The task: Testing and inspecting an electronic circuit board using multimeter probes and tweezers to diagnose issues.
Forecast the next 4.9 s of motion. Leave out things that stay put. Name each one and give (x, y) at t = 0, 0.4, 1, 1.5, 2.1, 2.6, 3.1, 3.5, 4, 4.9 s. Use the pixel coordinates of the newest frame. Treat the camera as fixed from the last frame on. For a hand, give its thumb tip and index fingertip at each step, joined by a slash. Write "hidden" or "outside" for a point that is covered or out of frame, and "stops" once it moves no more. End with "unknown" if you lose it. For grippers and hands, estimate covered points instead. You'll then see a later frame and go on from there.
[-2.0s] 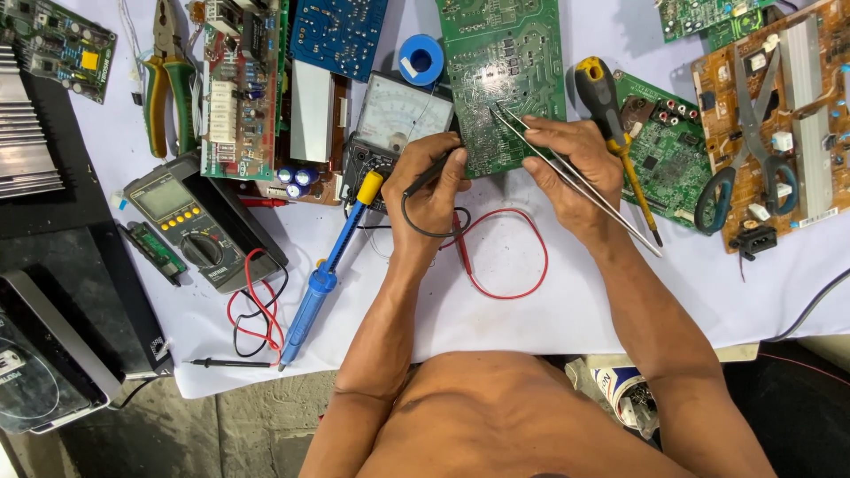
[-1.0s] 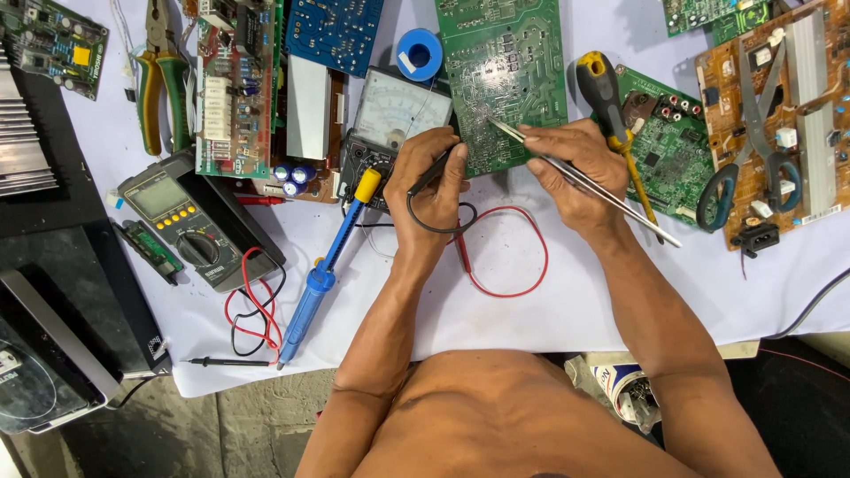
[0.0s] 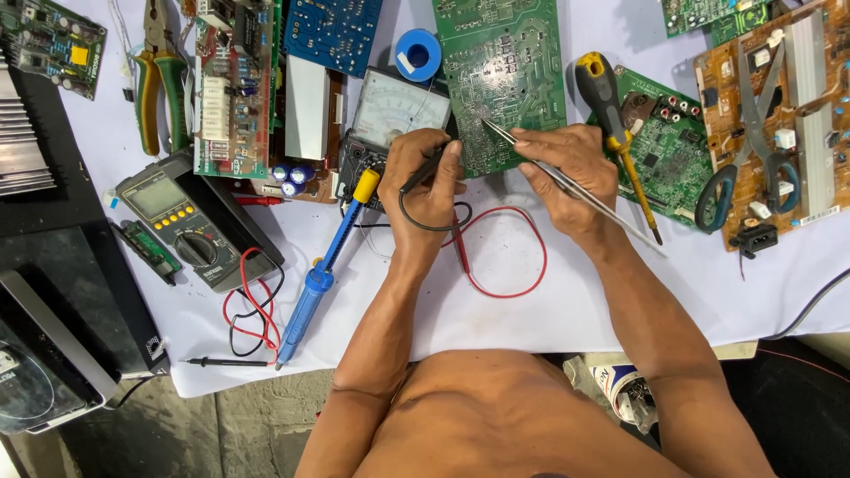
metal tweezers: (574, 187) (590, 225) (588, 222) (566, 225) stops
black multimeter probe: (425, 169) (427, 170) (414, 176) (378, 177) (443, 139) (452, 137) (451, 138) (453, 140) (450, 138) (461, 129)
red multimeter probe: (461, 246) (461, 246) (461, 246) (487, 268) (536, 144) (538, 143) (536, 146) (539, 141) (540, 138) (547, 136)
left hand: (452, 141)/(447, 137) (458, 147)/(451, 143) (446, 153)/(437, 142) (400, 149)/(389, 135) (477, 119)/(470, 113) (486, 123)/(479, 112) (489, 123)/(481, 115) (490, 122)/(480, 114) (485, 121)/(479, 112) (490, 114)/(488, 99)
right hand: (518, 161)/(513, 148) (526, 193)/(518, 177) (568, 216)/(588, 199) (494, 256)/(492, 256) (512, 138)/(510, 124) (520, 132)/(519, 126) (520, 134)/(517, 132) (518, 128)/(517, 127) (519, 127)/(517, 121) (527, 120)/(526, 116)

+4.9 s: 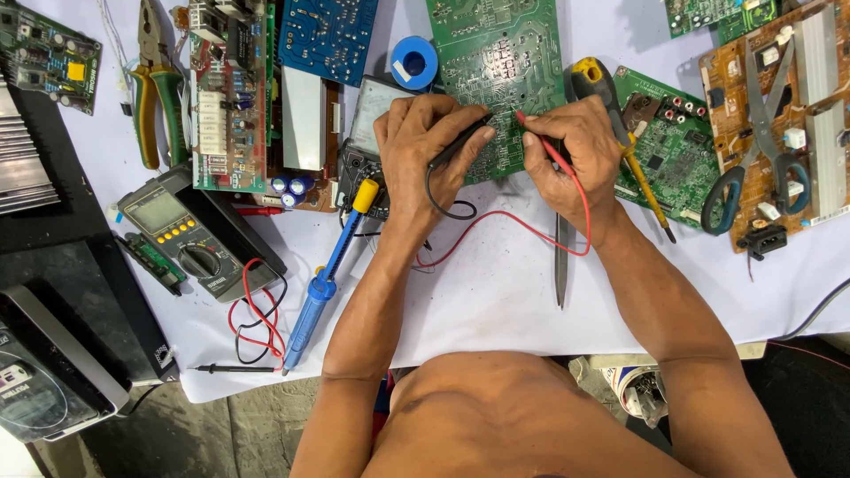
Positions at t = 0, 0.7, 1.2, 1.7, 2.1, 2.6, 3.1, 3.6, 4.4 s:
black multimeter probe: (458, 141) (460, 137) (468, 135) (466, 131) (445, 124) (447, 123) (444, 123) (437, 128) (429, 134)
red multimeter probe: (547, 145) (537, 144) (554, 139) (545, 131) (539, 115) (529, 119) (524, 119) (516, 120) (515, 123)
left hand: (488, 125)/(485, 111) (491, 120)/(485, 108) (502, 123)/(492, 104) (497, 120)/(491, 101) (473, 107)/(465, 86) (475, 106)/(467, 85) (472, 108)/(464, 87) (463, 105)/(460, 92) (456, 108)/(450, 99)
right hand: (526, 129)/(525, 125) (520, 134)/(518, 128) (533, 124)/(539, 121) (524, 123)/(532, 111) (519, 108)/(523, 88) (511, 110)/(515, 97) (506, 108)/(506, 93) (497, 112)/(498, 95) (498, 115)/(495, 96)

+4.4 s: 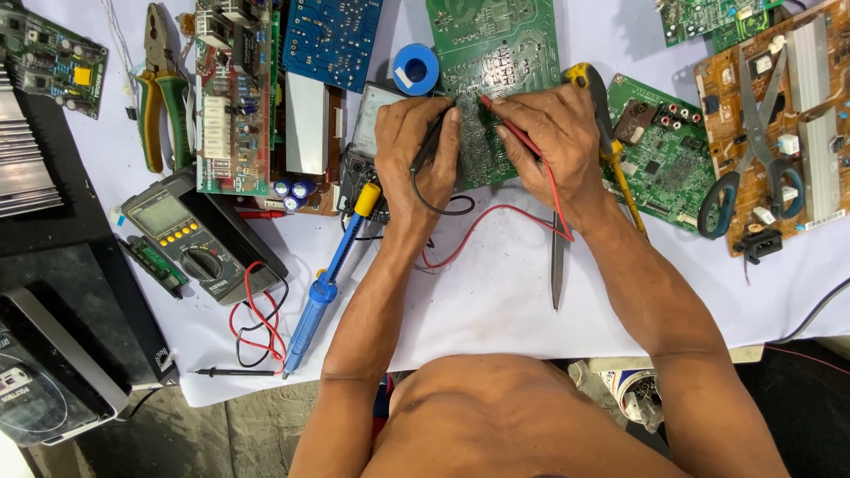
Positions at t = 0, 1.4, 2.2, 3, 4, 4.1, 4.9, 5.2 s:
black multimeter probe: (430, 139) (420, 151) (421, 152) (420, 154) (424, 161) (424, 161) (432, 159) (432, 159)
red multimeter probe: (514, 129) (517, 145) (517, 146) (521, 153) (524, 158) (525, 158) (532, 158) (530, 153)
left hand: (456, 114)/(451, 106) (454, 130)/(451, 125) (456, 131)/(453, 124) (452, 132)/(451, 130) (465, 142)/(460, 142) (464, 142)/(459, 142) (471, 142)/(465, 138) (471, 143)/(465, 137)
right hand: (497, 121)/(495, 103) (500, 143)/(487, 128) (499, 145)/(490, 130) (499, 149)/(491, 138) (501, 149)/(494, 141) (502, 149)/(496, 142) (507, 144)/(500, 140) (507, 141)/(503, 137)

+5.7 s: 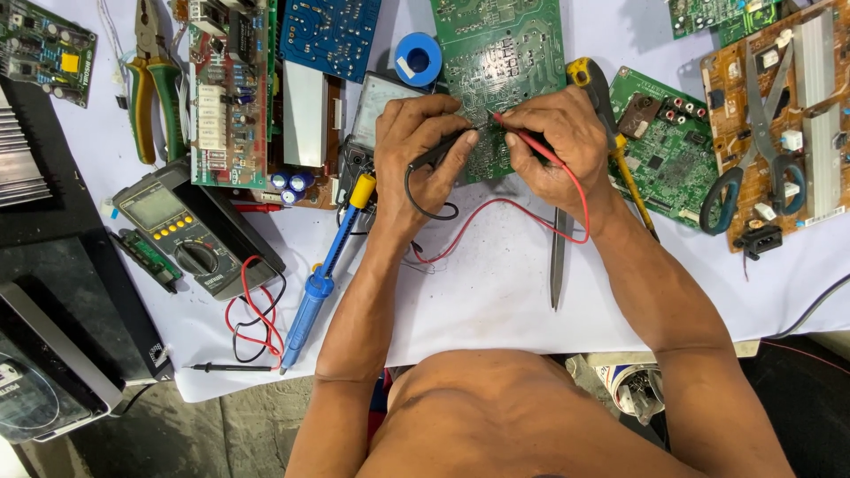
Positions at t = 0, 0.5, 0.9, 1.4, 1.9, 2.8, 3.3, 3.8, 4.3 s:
red multimeter probe: (530, 141) (530, 147) (528, 143) (526, 149) (534, 153) (541, 150) (544, 151) (542, 155) (542, 147)
right hand: (505, 128)/(509, 119) (505, 135)/(509, 128) (503, 135)/(506, 121) (502, 139)/(505, 126) (506, 140)/(510, 129) (516, 136)/(516, 127) (518, 134)/(518, 127) (515, 140)/(515, 135) (515, 133)/(521, 123)

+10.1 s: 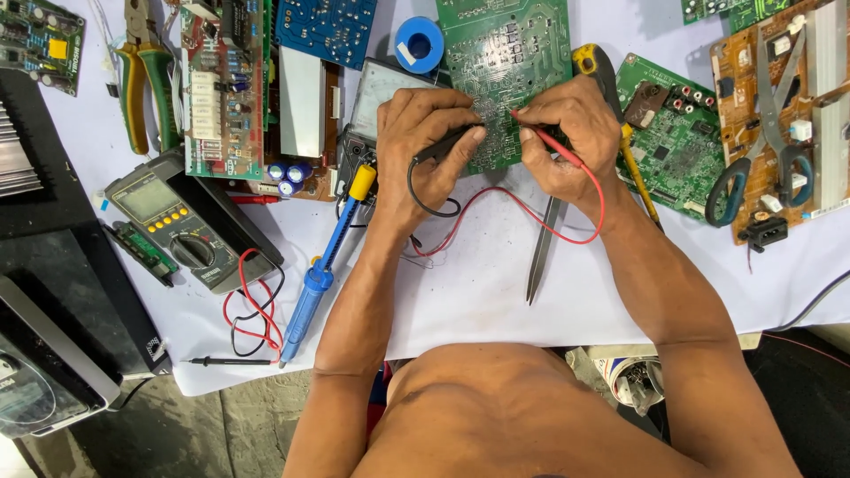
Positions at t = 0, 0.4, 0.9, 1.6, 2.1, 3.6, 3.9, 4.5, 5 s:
left hand: (484, 131)/(481, 121) (488, 137)/(482, 132) (485, 130)/(481, 120) (487, 133)/(478, 124) (486, 148)/(478, 140) (475, 135)/(469, 135) (473, 135)/(467, 133) (472, 142)/(463, 147) (473, 134)/(468, 132)
right hand: (522, 124)/(524, 119) (522, 124)/(527, 118) (521, 123)/(526, 115) (528, 118)/(524, 112) (528, 129)/(525, 127) (514, 138)/(513, 134) (516, 138)/(515, 134) (511, 138)/(509, 129) (511, 149)/(510, 144)

